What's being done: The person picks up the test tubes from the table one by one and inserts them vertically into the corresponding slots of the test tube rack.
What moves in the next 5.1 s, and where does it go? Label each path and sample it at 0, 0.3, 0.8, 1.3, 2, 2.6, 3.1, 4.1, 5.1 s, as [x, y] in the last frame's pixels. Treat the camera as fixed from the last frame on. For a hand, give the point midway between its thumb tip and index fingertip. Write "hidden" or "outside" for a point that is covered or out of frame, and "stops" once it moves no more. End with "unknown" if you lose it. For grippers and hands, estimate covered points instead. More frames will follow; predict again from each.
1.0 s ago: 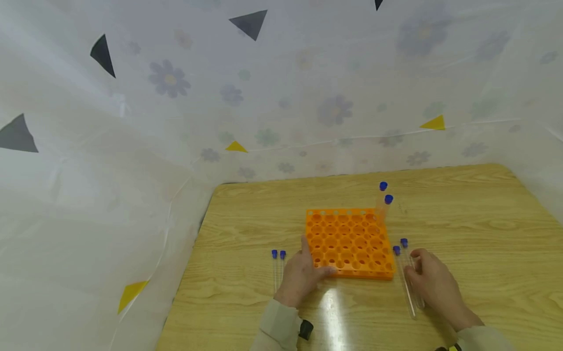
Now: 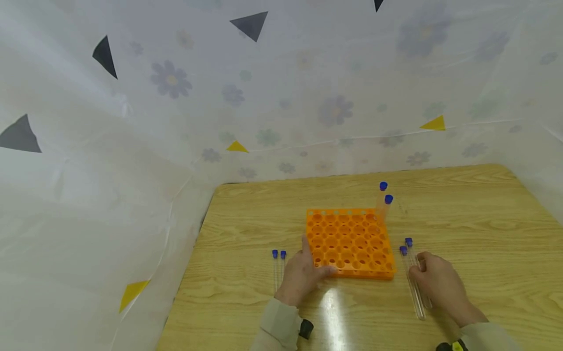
clear test tube with blue cap: [419, 273] [421, 272] [421, 261] [418, 251] [411, 236] [402, 230] [392, 227] [387, 227] [386, 228]
right hand: [420, 264] [420, 263] [421, 252] [419, 246] [414, 231] [404, 224] [395, 222] [389, 225] [388, 228]

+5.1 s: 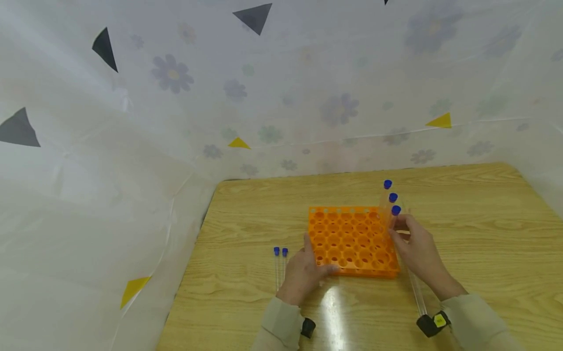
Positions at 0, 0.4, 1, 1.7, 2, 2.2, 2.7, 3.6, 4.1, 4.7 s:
clear test tube with blue cap: [414, 283] [414, 283] [414, 283] [414, 283] [414, 283] [414, 283] [413, 283] [420, 282] [421, 281] [420, 267]
right hand: [392, 227] [393, 226] [405, 232] [414, 249] [414, 258] [413, 261] [411, 267] [417, 269] [418, 267] [420, 255]

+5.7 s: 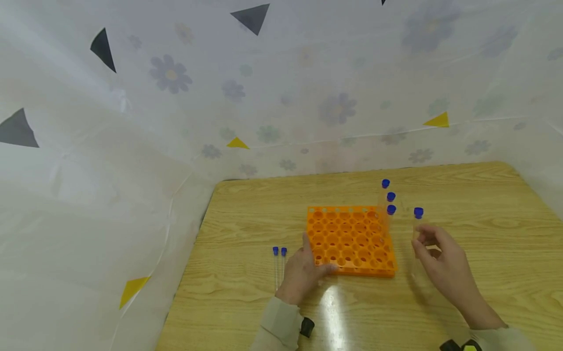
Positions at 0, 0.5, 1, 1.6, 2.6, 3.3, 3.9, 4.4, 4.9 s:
clear test tube with blue cap: [415, 244] [411, 237] [398, 234] [391, 236] [390, 238] stops
right hand: [416, 235] [412, 230] [402, 228] [396, 231] [393, 238] [391, 244] [392, 244] [390, 250] [387, 251]

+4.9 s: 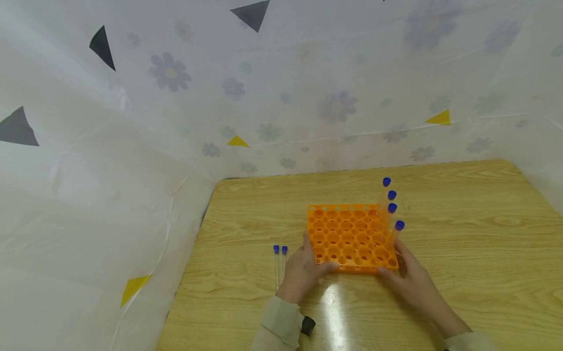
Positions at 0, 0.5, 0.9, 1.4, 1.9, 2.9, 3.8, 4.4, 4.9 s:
clear test tube with blue cap: [276, 279] [276, 279] [276, 279] [276, 279] [277, 279] [271, 276] [286, 250] [319, 245] [348, 244]
left hand: [322, 246] [323, 245] [321, 242] [289, 241] [275, 266] [273, 271] [289, 244] [320, 241] [356, 240]

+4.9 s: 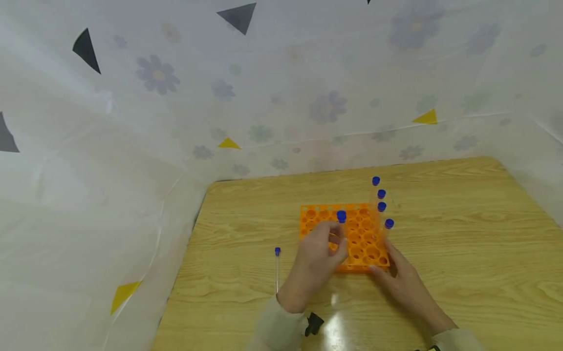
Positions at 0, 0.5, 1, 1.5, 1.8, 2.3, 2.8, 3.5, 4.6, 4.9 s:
clear test tube with blue cap: [340, 243] [372, 247] [380, 249] stops
left hand: [348, 239] [380, 240] [390, 243] [390, 246] [390, 248] [391, 249] [391, 248] [368, 244] [292, 242] [285, 251]

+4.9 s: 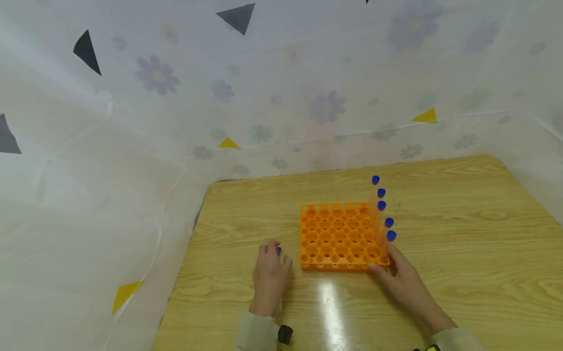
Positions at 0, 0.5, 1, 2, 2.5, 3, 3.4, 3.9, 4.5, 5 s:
clear test tube with blue cap: [279, 253] [280, 277] [281, 278] [284, 265] [297, 250] [321, 245] [337, 239] [352, 244] [364, 248] [366, 251]
left hand: [285, 251] [281, 267] [281, 275] [285, 258] [298, 243] [325, 240] [342, 234] [361, 236] [371, 241] [372, 245]

